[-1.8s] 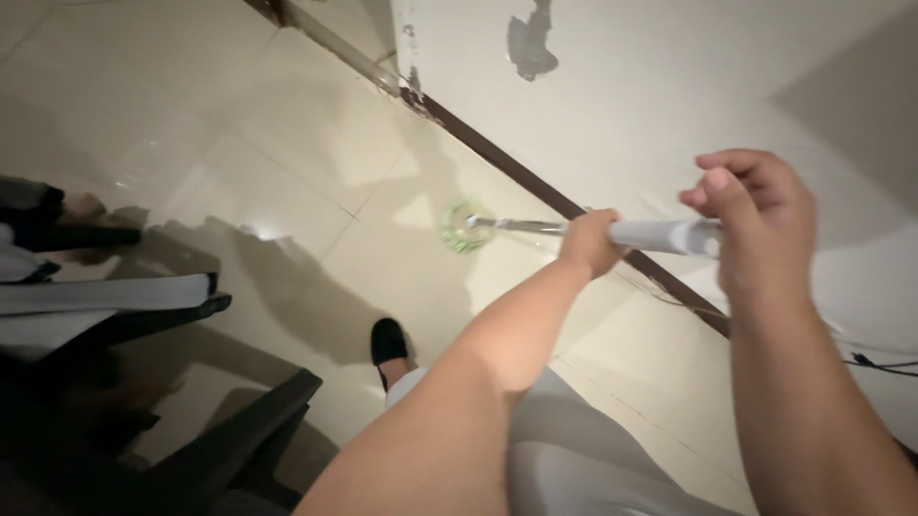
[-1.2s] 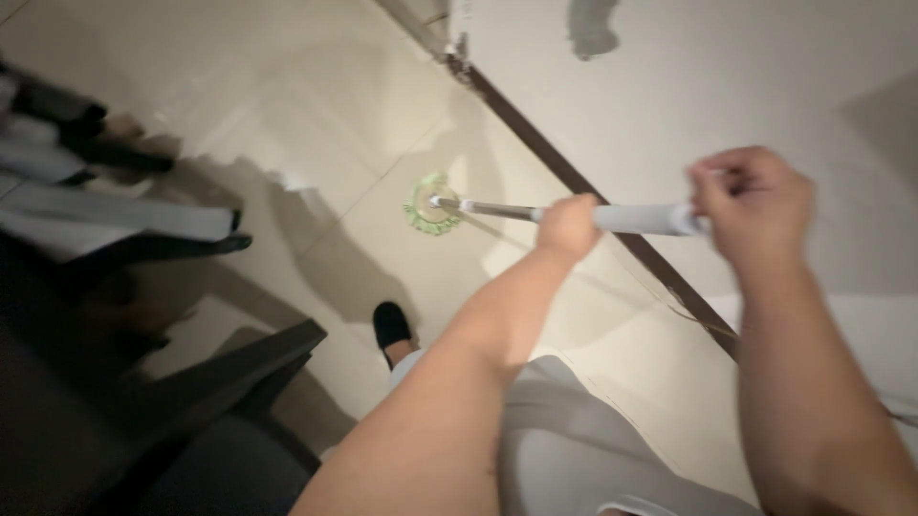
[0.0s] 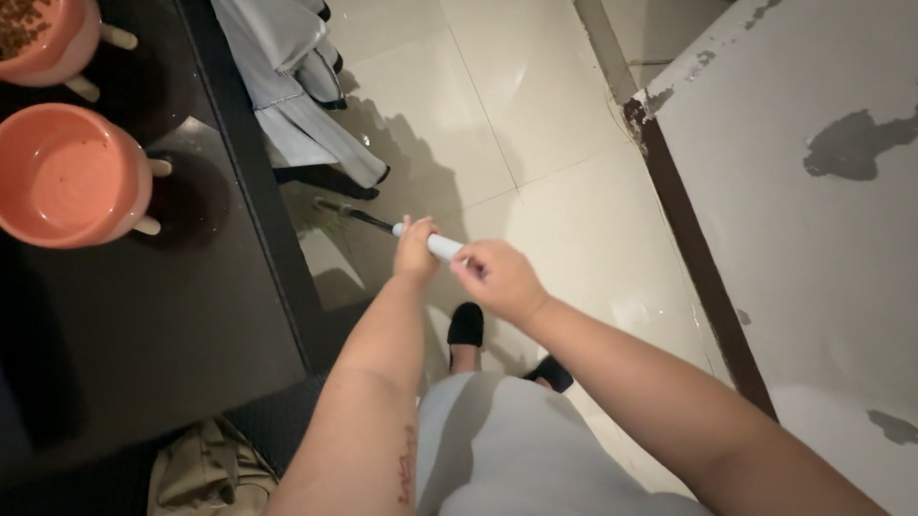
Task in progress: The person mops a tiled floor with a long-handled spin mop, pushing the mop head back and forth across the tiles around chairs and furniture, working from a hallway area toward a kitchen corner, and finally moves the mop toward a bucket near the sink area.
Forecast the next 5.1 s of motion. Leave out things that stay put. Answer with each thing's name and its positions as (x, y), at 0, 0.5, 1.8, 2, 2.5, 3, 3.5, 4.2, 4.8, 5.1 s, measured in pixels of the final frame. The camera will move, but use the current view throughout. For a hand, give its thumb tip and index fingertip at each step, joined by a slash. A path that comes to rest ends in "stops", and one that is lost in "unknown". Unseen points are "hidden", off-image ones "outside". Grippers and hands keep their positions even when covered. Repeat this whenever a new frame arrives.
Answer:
spin mop with grey handle and green head: (399, 229) (431, 245) (381, 283) (404, 262) (582, 242) (515, 265) (701, 307) (706, 356) (563, 369) (532, 338)
left hand: (435, 248)/(436, 233) (476, 271)/(463, 245) (439, 295)/(422, 276) (461, 264)/(436, 238) (665, 240)/(653, 221) (574, 267)/(569, 251) (785, 328)/(777, 306) (777, 377)/(771, 352) (617, 360)/(613, 341) (572, 323)/(577, 313)
right hand: (458, 266)/(461, 257) (510, 285)/(511, 273) (451, 265)/(452, 256) (493, 214)/(489, 204) (832, 145)/(816, 153) (698, 207)/(701, 213) outside outside (770, 356)/(777, 358) (702, 361)/(709, 363)

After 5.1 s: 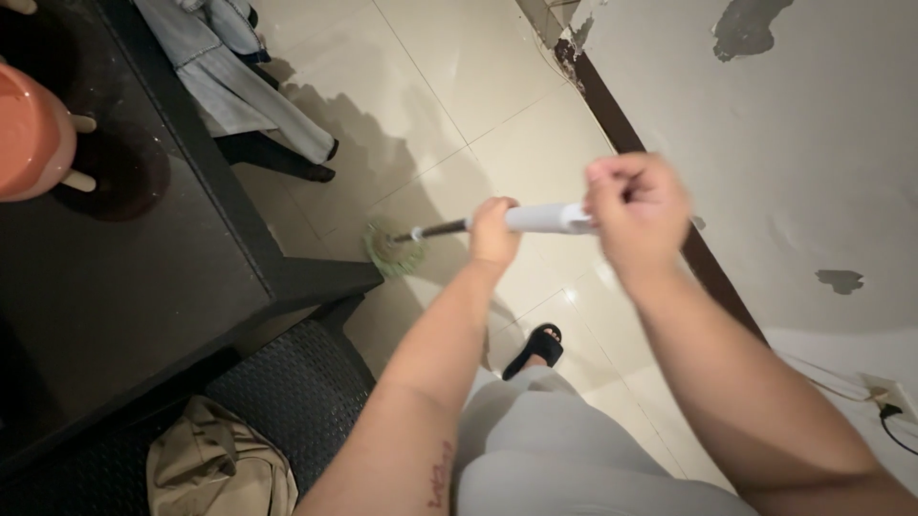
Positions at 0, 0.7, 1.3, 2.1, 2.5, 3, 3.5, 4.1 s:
spin mop with grey handle and green head: (469, 224) (638, 251) (585, 237) (633, 282) (816, 403) (888, 424) (798, 259) (719, 195)
left hand: (514, 222)/(516, 210) (682, 281)/(699, 272) (617, 261)/(631, 253) (644, 311)/(651, 287) (811, 454)/(823, 437) (885, 460)/(897, 463) (780, 300)/(793, 296) (690, 248)/(701, 230)
right hand: (596, 170)/(602, 171) (900, 267)/(882, 276) (746, 238)/(756, 244) (784, 337)/(772, 333) outside outside outside (802, 256)/(798, 253)

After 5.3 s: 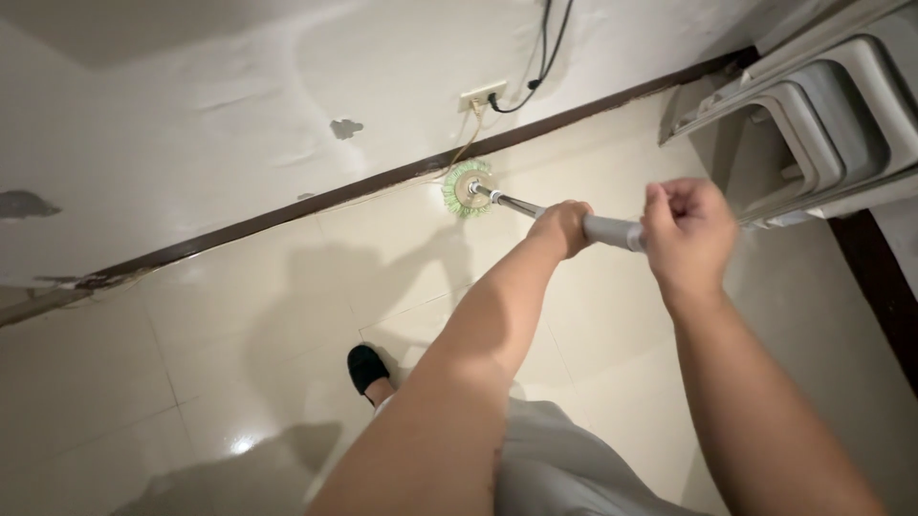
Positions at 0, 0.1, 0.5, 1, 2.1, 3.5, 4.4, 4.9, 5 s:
spin mop with grey handle and green head: (539, 214) (524, 211) (409, 238) (285, 327) (474, 263) outside (545, 273) (471, 385) (452, 425)
left hand: (591, 234)/(589, 227) (570, 223)/(573, 216) (461, 239)/(460, 226) (347, 318)/(342, 301) (528, 231)/(521, 219) (393, 452)/(370, 454) (598, 233)/(591, 216) (505, 323)/(494, 308) (482, 354)/(472, 339)
right hand: (652, 186)/(661, 194) (631, 170)/(638, 175) (484, 194)/(492, 192) (335, 319)/(337, 311) (541, 215)/(550, 212) outside/(370, 515) (650, 194)/(667, 187) (519, 307)/(530, 301) (481, 363)/(496, 352)

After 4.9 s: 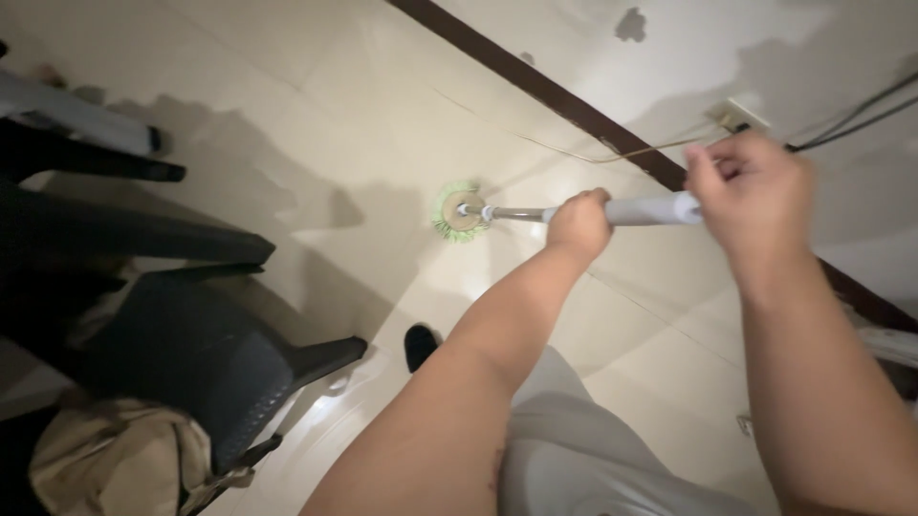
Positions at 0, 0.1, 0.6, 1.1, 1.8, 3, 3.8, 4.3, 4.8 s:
spin mop with grey handle and green head: (548, 215) (506, 223) (326, 295) (507, 261) (630, 239) (284, 283) (325, 201) (292, 277) (364, 190)
left hand: (603, 219)/(607, 204) (561, 223)/(566, 208) (384, 288)/(378, 276) (571, 256)/(566, 245) (679, 243)/(689, 230) (353, 279)/(337, 265) (401, 182)/(393, 166) (359, 261)/(346, 249) (447, 158)/(432, 144)
right hand: (694, 155)/(701, 165) (627, 157)/(641, 166) (381, 273)/(391, 270) (725, 205)/(691, 196) (814, 195)/(821, 192) (347, 248)/(346, 246) (376, 64)/(379, 51) (354, 210)/(350, 205) (417, 51)/(413, 43)

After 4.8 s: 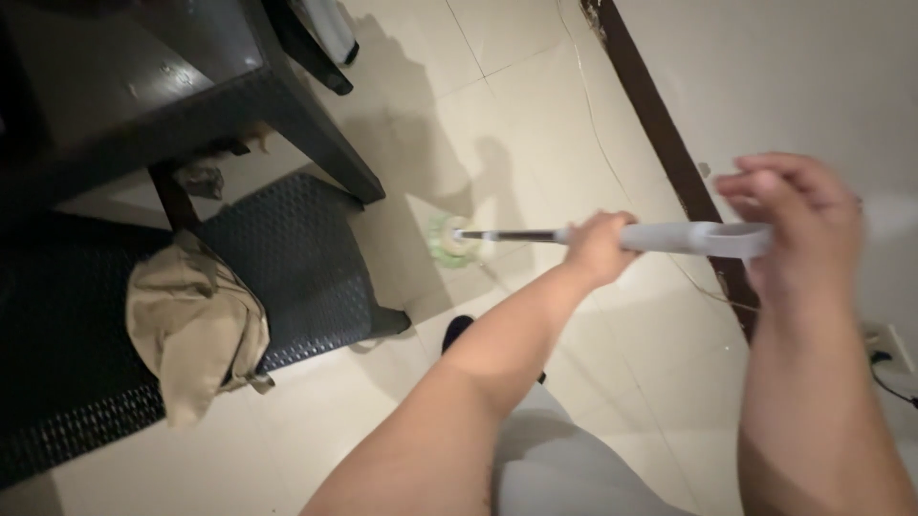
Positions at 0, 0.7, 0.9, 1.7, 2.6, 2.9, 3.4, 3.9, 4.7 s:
spin mop with grey handle and green head: (562, 236) (481, 274) (430, 298) (575, 276) (574, 262) (586, 264) (467, 286) (564, 307) (604, 355)
left hand: (644, 248)/(637, 227) (534, 275)/(527, 260) (475, 307)/(470, 287) (639, 280)/(638, 263) (628, 264)/(631, 247) (634, 261)/(642, 252) (516, 284)/(512, 271) (618, 313)/(617, 293) (651, 374)/(659, 363)
right hand: (751, 179)/(746, 167) (580, 233)/(587, 220) (512, 281)/(512, 272) (745, 210)/(752, 206) (768, 235)/(764, 214) (735, 206)/(749, 193) (560, 250)/(561, 237) (718, 273)/(718, 262) (781, 379)/(792, 371)

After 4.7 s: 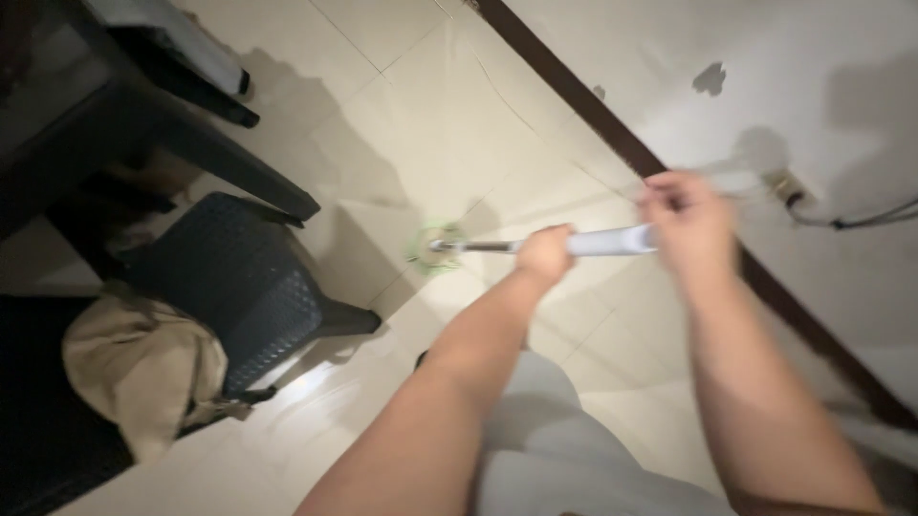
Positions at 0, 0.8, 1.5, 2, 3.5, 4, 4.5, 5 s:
spin mop with grey handle and green head: (516, 247) (531, 284) (511, 235) (350, 185) (483, 237) (444, 261) (627, 317) (661, 324)
left hand: (570, 255)/(575, 243) (590, 301)/(586, 285) (557, 256)/(563, 246) (398, 213)/(400, 200) (526, 278)/(531, 271) (483, 294)/(478, 278) (652, 349)/(663, 337) (670, 363)/(681, 358)
right hand: (646, 196)/(651, 185) (630, 272)/(634, 257) (610, 208)/(623, 199) (393, 182)/(400, 172) (569, 229)/(579, 227) (498, 286)/(502, 277) (802, 369)/(787, 357) (743, 376)/(751, 379)

